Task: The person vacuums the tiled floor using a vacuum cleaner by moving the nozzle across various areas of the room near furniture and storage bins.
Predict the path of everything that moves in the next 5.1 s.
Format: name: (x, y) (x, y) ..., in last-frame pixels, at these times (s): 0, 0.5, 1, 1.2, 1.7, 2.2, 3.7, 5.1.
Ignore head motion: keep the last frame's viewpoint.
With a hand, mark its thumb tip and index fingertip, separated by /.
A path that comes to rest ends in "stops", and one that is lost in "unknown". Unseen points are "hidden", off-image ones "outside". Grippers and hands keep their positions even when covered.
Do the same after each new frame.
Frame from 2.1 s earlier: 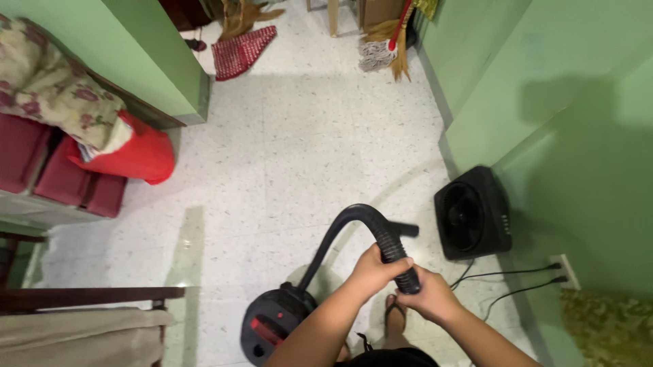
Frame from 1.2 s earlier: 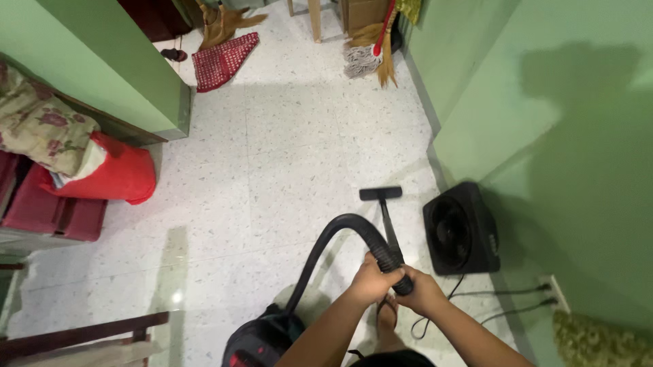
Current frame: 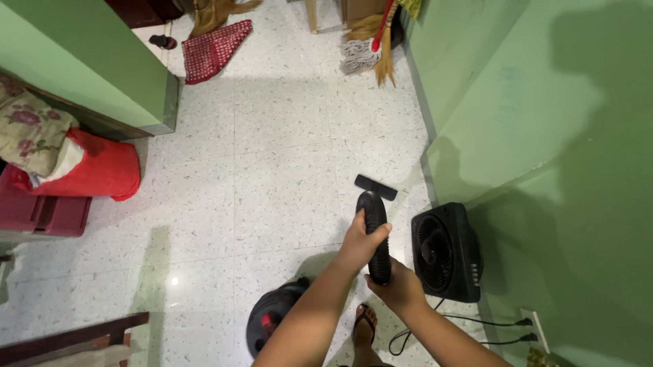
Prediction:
black vacuum hose with wand and nozzle: (377, 232) (371, 242) (342, 235) (339, 228) (341, 196) (334, 193) (358, 189) (370, 172)
black vacuum canister with red handle: (278, 320) (291, 326) (306, 329) (300, 312) (304, 287) (286, 265) (286, 265) (258, 183)
left hand: (389, 227)/(375, 213) (382, 276)/(376, 257) (346, 258)/(339, 233) (340, 252)/(335, 221) (348, 219)/(340, 194) (338, 210)/(319, 184) (359, 205)/(340, 182) (361, 200)/(361, 177)
right hand: (369, 280)/(377, 266) (370, 293)/(371, 265) (335, 281)/(341, 260) (330, 274)/(336, 250) (339, 248)/(329, 222) (334, 242)/(328, 229) (340, 230)/(340, 228) (343, 213)/(344, 201)

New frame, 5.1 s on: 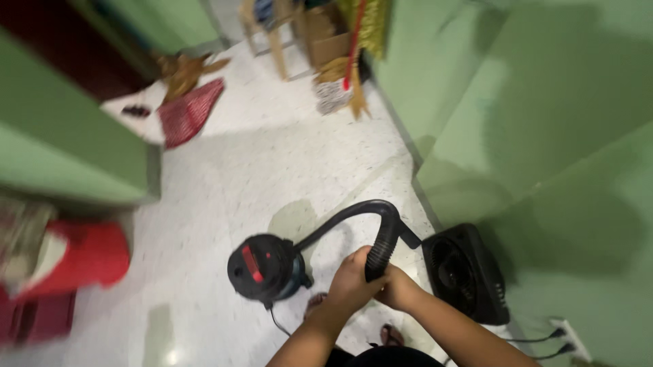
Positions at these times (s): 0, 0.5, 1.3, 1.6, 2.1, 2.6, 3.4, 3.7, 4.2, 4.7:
black vacuum hose with wand and nozzle: (384, 243) (340, 224) (358, 209) (351, 196) (356, 202) (333, 188) (337, 194) (334, 208) (369, 177) (339, 169)
black vacuum canister with red handle: (265, 267) (258, 256) stops
left hand: (387, 282)/(379, 256) (327, 250)/(330, 232) (343, 237)/(348, 213) (343, 217)/(347, 194) (341, 226)/(344, 206) (320, 207)/(323, 178) (322, 213)/(324, 194) (318, 227)/(319, 197) (353, 192)/(353, 168) (336, 186)/(328, 167)
right hand: (366, 289)/(363, 274) (330, 249)/(323, 243) (330, 241)/(335, 231) (323, 232)/(331, 220) (329, 233)/(337, 223) (311, 227)/(315, 220) (315, 229)/(321, 227) (310, 244)/(313, 241) (347, 214)/(351, 211) (327, 211)/(330, 206)

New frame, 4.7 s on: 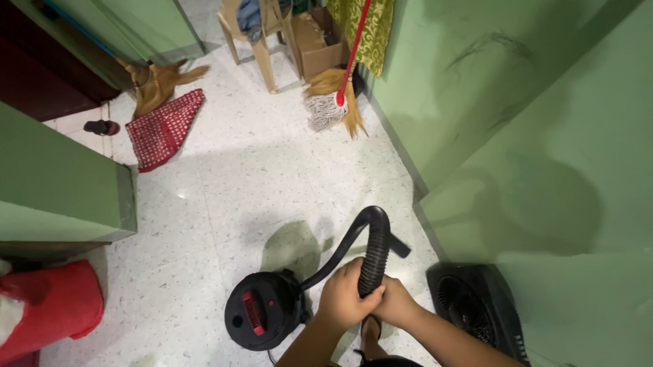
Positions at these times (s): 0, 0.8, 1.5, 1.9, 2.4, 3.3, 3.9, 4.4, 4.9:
black vacuum hose with wand and nozzle: (375, 255) (347, 230) (348, 200) (310, 199) (333, 190) (292, 154) (339, 148) (350, 138) (305, 145)
black vacuum canister with red handle: (263, 310) (255, 293) (254, 263) (238, 253) (247, 254) (248, 239) stops
left hand: (381, 290)/(368, 262) (339, 265)/(334, 237) (343, 222)/(335, 202) (303, 224)/(296, 203) (326, 215)/(319, 195) (296, 165)/(277, 151) (339, 169)/(328, 152) (351, 156)/(339, 137) (308, 162)/(300, 150)
right hand: (361, 301)/(361, 291) (327, 271)/(330, 259) (334, 234)/(334, 228) (293, 239)/(294, 235) (316, 228)/(318, 222) (290, 176)/(284, 180) (328, 185)/(327, 178) (341, 171)/(340, 160) (295, 190)/(302, 178)

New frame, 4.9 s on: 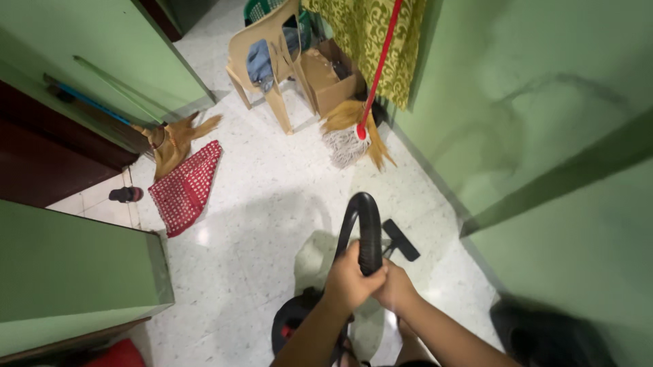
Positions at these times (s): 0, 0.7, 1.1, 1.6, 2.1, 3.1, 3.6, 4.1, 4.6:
black vacuum hose with wand and nozzle: (369, 234) (408, 231) (402, 225) (360, 251) (340, 248) (394, 214) (352, 270) (381, 292) (396, 313)
black vacuum canister with red handle: (300, 326) (300, 326) (300, 326) (300, 326) (300, 326) (300, 326) (300, 326) (301, 345) outside
left hand: (385, 268)/(370, 250) (416, 265)/(403, 240) (417, 256)/(403, 233) (378, 279)/(359, 260) (364, 274)/(337, 251) (402, 246)/(386, 223) (378, 313)/(361, 290) (412, 343)/(387, 319) (437, 366)/(407, 344)
right hand: (362, 283)/(365, 264) (394, 267)/(394, 249) (395, 261)/(394, 244) (359, 299)/(356, 282) (350, 272)/(339, 265) (389, 251)/(388, 234) (364, 324)/(357, 304) (389, 347)/(389, 326) (415, 361)/(404, 340)

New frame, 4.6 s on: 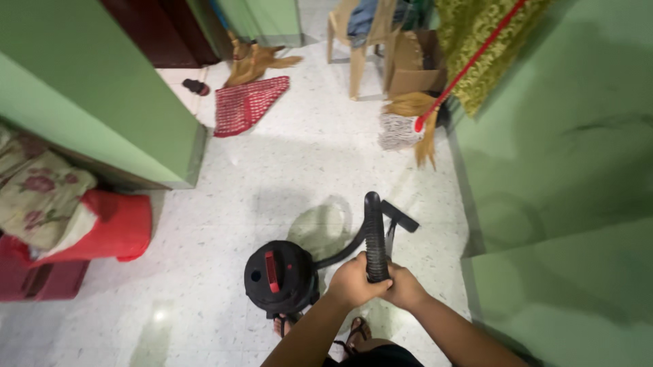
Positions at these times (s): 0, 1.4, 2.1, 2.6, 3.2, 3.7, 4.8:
black vacuum hose with wand and nozzle: (375, 241) (364, 286) (392, 281) (317, 350) (326, 298) (348, 218) outside
black vacuum canister with red handle: (280, 277) (271, 299) stops
left hand: (390, 285)/(374, 263) (374, 339)/(362, 310) (411, 331)/(391, 314) outside (360, 348)/(344, 332) (375, 244)/(364, 238) outside
right hand: (371, 288)/(370, 269) (361, 336)/(356, 310) (391, 323)/(392, 299) outside (352, 364)/(342, 343) (362, 255)/(362, 238) outside

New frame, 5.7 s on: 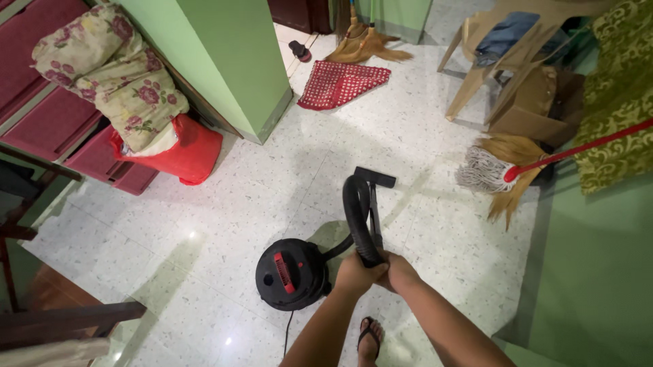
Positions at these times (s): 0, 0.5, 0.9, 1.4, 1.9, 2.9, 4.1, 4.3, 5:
black vacuum hose with wand and nozzle: (362, 226) (369, 254) (349, 304) (362, 263) (394, 211) (391, 231) (406, 279) (417, 242) (421, 231)
black vacuum canister with red handle: (291, 273) (291, 273) (291, 273) (291, 273) (291, 273) (248, 271) (256, 278) stops
left hand: (386, 267)/(372, 254) (385, 305)/(362, 294) (358, 358)/(347, 339) (376, 314)/(357, 301) (414, 244)/(393, 236) (413, 258)/(388, 251) (431, 313)/(415, 303) (439, 273)/(421, 265) (439, 266)/(425, 257)
right hand: (383, 252)/(371, 250) (365, 305)/(368, 284) (338, 356)/(347, 328) (356, 321)/(359, 295) (404, 239)/(395, 231) (394, 279)/(392, 263) (413, 344)/(408, 319) (426, 306)/(435, 274) (442, 317)/(453, 289)

